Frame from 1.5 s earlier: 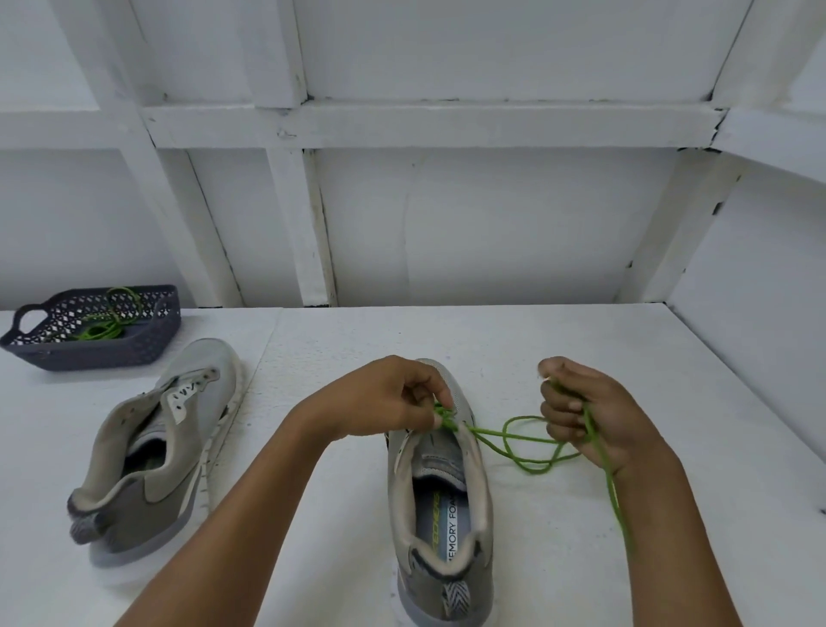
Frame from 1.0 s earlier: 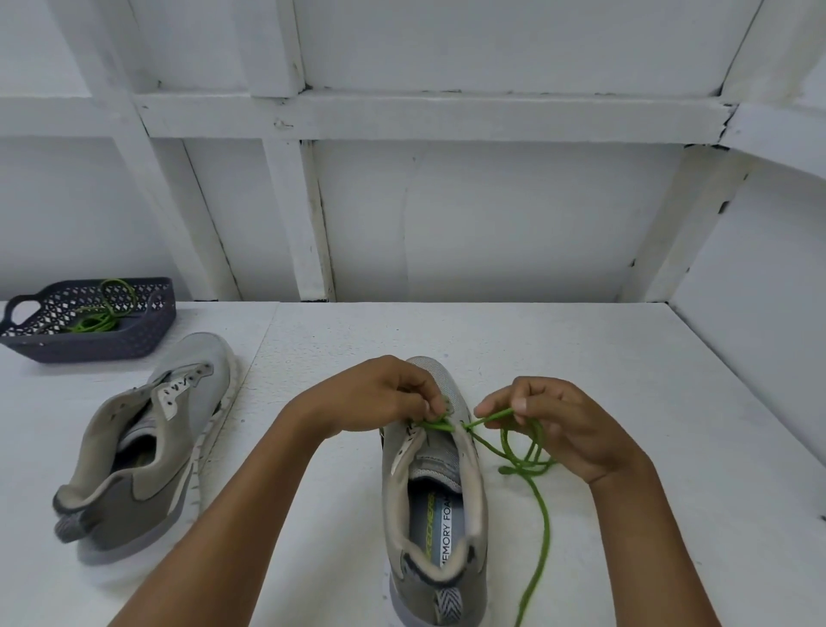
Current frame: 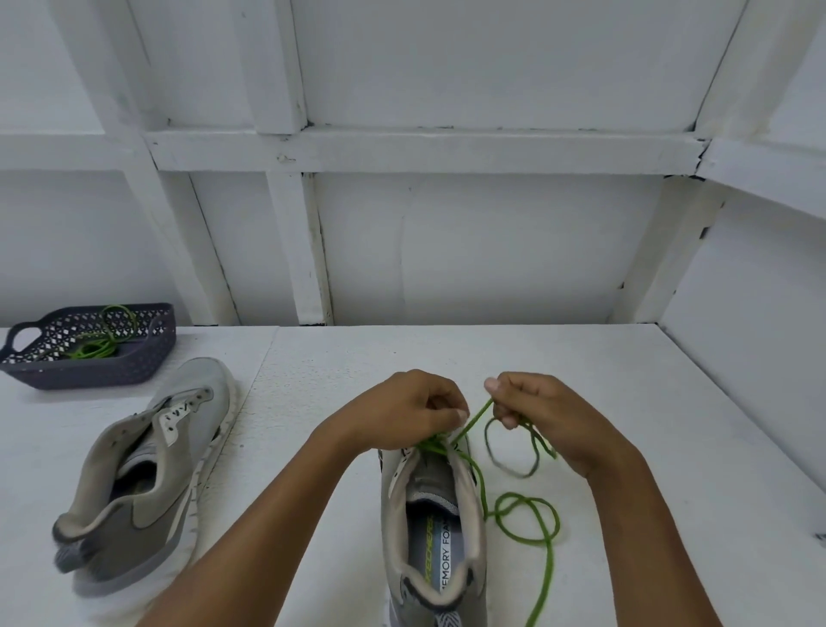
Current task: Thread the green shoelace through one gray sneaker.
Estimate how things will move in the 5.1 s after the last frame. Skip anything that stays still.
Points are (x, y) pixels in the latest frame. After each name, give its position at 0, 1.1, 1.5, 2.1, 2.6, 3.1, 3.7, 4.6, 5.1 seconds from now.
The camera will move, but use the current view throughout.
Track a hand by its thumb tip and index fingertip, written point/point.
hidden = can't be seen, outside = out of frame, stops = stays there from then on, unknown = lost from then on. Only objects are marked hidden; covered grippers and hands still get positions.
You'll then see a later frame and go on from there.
green shoelace: (484, 472) (463, 440) (447, 430) (462, 457) (408, 434) (404, 425) (422, 434) (439, 441) (435, 446)
left hand: (463, 411)/(471, 415) (443, 344)/(439, 360) (360, 389)/(350, 402) (419, 445)/(397, 459) (384, 447)/(394, 459) (385, 446)/(392, 459) (348, 379)/(351, 388) (384, 454)/(384, 461) (386, 455)/(383, 457)
right hand: (483, 378)/(507, 414) (524, 326)/(524, 365) (537, 324)/(528, 345) (433, 414)/(430, 418) (412, 440)/(413, 450) (402, 449)/(402, 456) (419, 444)/(417, 417) (466, 467)/(471, 473) (466, 463)/(471, 468)

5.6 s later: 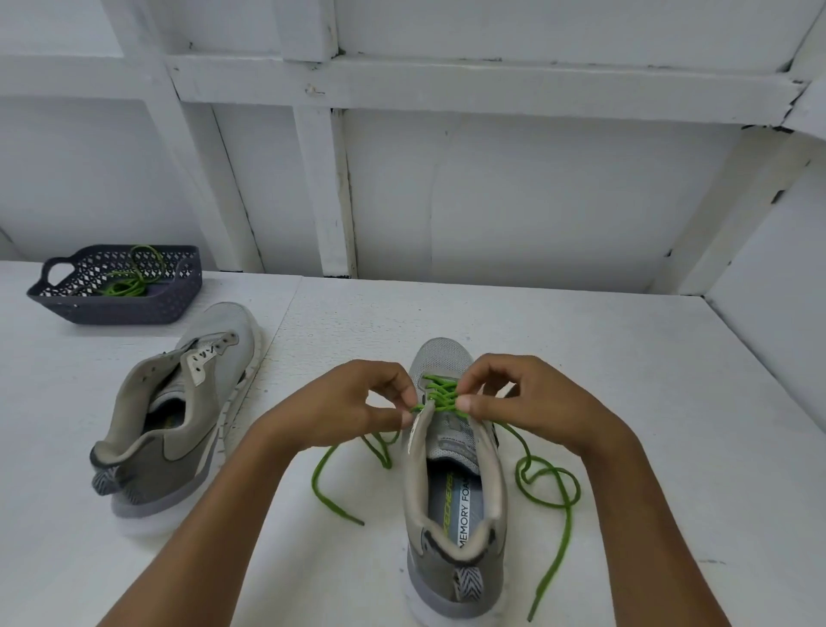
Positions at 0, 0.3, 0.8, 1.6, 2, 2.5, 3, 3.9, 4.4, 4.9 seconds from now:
green shoelace: (447, 403) (433, 396) (435, 399) (435, 399) (433, 394) (444, 397) (437, 399) (436, 414) (469, 418) (532, 504)
left hand: (412, 418)/(415, 406) (405, 402)/(414, 407) (404, 388)/(402, 412) (416, 408)/(415, 405) (414, 398)/(411, 422) (399, 406)/(397, 414) (352, 412)/(359, 417) (366, 423)/(378, 424) (452, 404)/(456, 406) (457, 415)/(447, 430)
right hand: (455, 403)/(459, 397) (452, 409)/(441, 409) (442, 397)/(446, 405) (439, 388)/(440, 401) (445, 399)/(451, 411) (453, 403)/(463, 404) (451, 397)/(459, 394) (485, 429)/(489, 425) (499, 424)/(486, 435) (489, 421)/(480, 425)

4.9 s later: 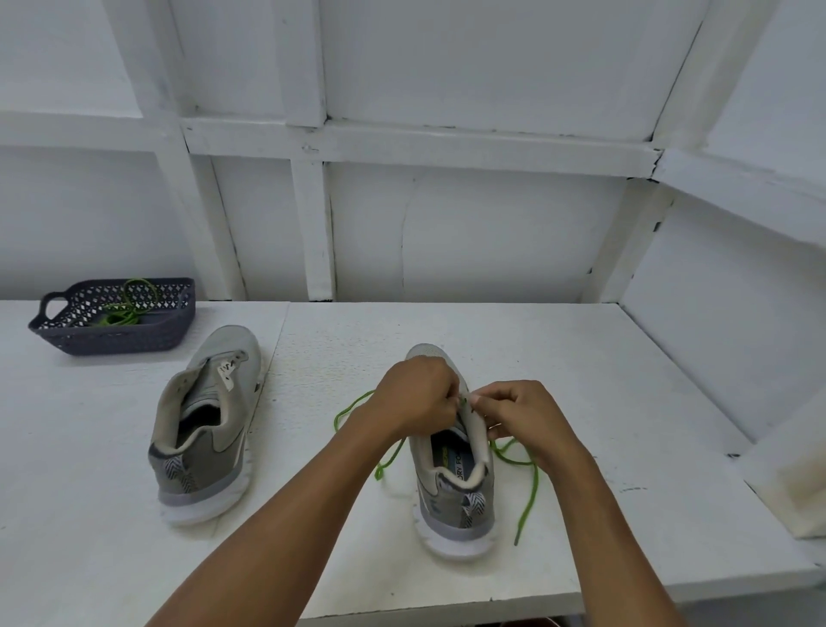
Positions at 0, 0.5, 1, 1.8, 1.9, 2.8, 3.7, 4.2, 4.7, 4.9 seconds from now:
green shoelace: (510, 455) (512, 451) (456, 393) (501, 428) (492, 415) (502, 428) (524, 413) (509, 403) (475, 394) (485, 392)
left hand: (448, 396)/(441, 409) (458, 397)/(450, 404) (426, 363)/(425, 363) (449, 394)/(456, 380) (445, 401)/(452, 379) (438, 370)/(445, 375) (500, 311)/(487, 333) (517, 310)/(515, 319) (413, 341)/(408, 360) (433, 347)/(419, 361)
right hand: (473, 398)/(466, 402) (478, 393)/(469, 404) (515, 357)/(512, 360) (483, 402)/(489, 415) (499, 366)/(511, 380) (470, 384)/(478, 406) (543, 282)/(551, 314) (520, 294)/(533, 326) (513, 309)/(527, 330) (472, 336)/(494, 349)

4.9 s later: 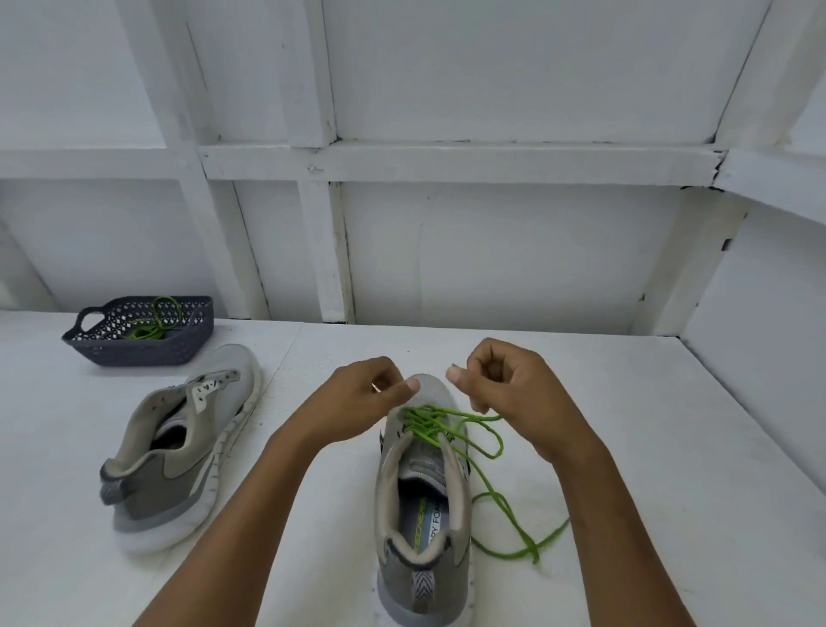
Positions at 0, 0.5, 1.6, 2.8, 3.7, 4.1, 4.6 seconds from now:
green shoelace: (458, 440) (411, 424) (405, 415) (426, 431) (420, 435) (417, 429) (413, 427)
left hand: (415, 379)/(401, 394) (389, 429)/(381, 444) (381, 439)/(388, 449) (376, 438)/(373, 448) (317, 374)/(313, 384) (358, 428)/(360, 435) (378, 449)/(384, 438)
right hand: (447, 370)/(475, 387) (419, 438)/(413, 442) (402, 426)/(403, 436) (421, 445)/(422, 421) (432, 446)/(457, 405) (432, 449)/(448, 432) (424, 432)/(424, 427)

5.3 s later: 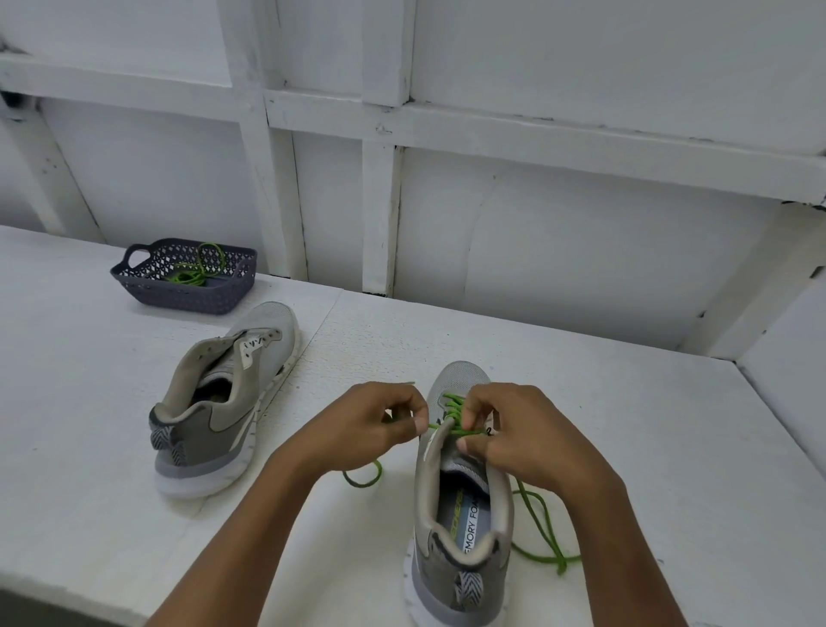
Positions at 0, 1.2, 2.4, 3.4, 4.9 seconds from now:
green shoelace: (454, 420) (471, 423) (469, 424) (474, 436) (500, 449)
left hand: (425, 419)/(425, 428) (434, 428)/(436, 430) (372, 372)/(378, 374) (481, 443)/(484, 441) (464, 382)/(469, 386)
right hand: (459, 440)/(464, 431) (492, 409)/(494, 423) (485, 424)/(504, 437) (501, 461)/(493, 466) (591, 428)/(591, 441)

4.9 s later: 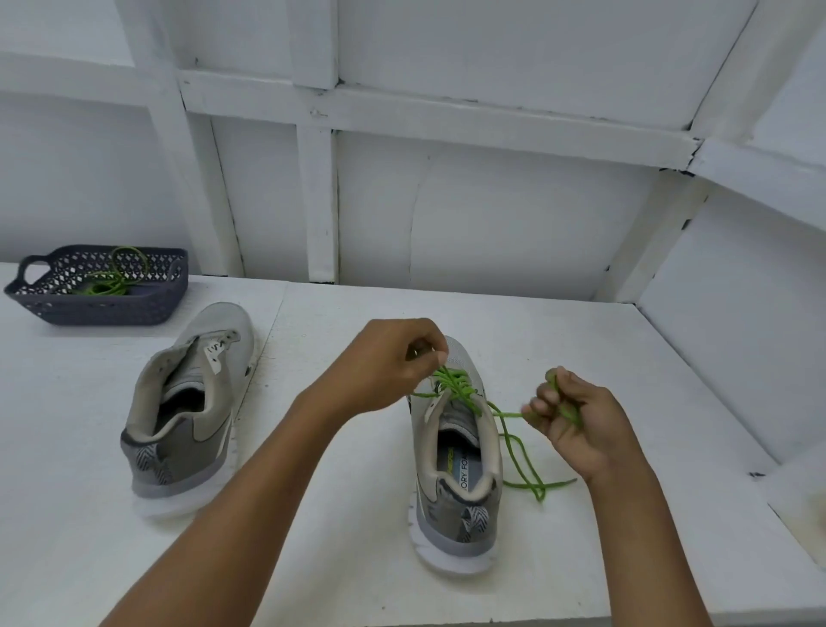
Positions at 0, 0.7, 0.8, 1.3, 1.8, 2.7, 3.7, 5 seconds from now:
green shoelace: (480, 403) (506, 416) (505, 417) (515, 450) (517, 452) (514, 454) (510, 442) (495, 403)
left hand: (442, 351)/(448, 354) (444, 383)/(466, 380) (453, 389)/(467, 388) (470, 397)/(473, 398) (473, 401)/(468, 403) (469, 412)/(471, 403) (460, 349)/(462, 368) (506, 314)/(511, 302)
right hand: (548, 373)/(551, 382) (546, 372)/(550, 383) (525, 377)/(526, 389) (495, 423)/(499, 426) (489, 420)/(492, 421) (489, 415)/(497, 417) (489, 392)/(491, 402) (506, 289)/(526, 328)

